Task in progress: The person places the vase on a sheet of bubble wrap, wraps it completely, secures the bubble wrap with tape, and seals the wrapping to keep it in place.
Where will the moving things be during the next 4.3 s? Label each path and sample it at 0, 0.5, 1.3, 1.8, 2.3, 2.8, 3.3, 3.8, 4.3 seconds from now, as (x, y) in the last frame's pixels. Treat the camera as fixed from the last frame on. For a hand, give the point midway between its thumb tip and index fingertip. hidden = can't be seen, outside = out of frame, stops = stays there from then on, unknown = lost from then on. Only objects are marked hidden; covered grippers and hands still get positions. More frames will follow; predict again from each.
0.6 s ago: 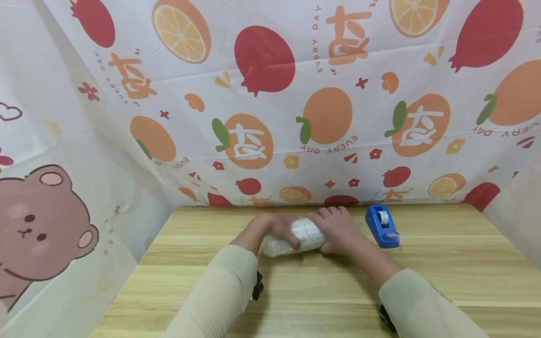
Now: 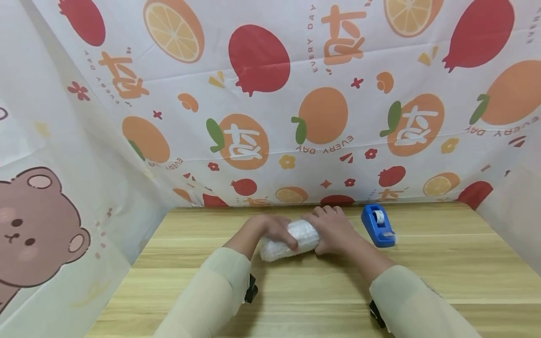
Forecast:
bubble-wrapped vase: (297, 238) (299, 239) (302, 234) (303, 234) (303, 234) (303, 234) (305, 234) (307, 229) (305, 229)
left hand: (281, 244) (283, 244) (287, 236) (289, 233) (289, 232) (289, 231) (290, 231) (289, 225) (291, 236)

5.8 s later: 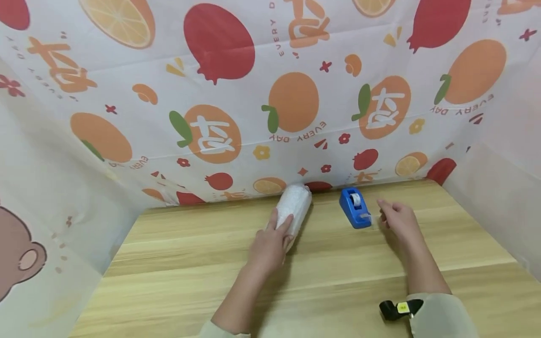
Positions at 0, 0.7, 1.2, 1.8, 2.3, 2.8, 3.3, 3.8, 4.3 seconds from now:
bubble-wrapped vase: (290, 216) (292, 215) (291, 215) (291, 217) (290, 215) (289, 214) (288, 218) (284, 235) hidden
piece of clear tape: (367, 216) (365, 216) (364, 215) (314, 211) (293, 214) (292, 214) (295, 221) hidden hidden
right hand: (362, 208) (353, 219) (354, 215) (303, 214) (282, 218) (284, 222) (284, 225) (281, 231) unknown

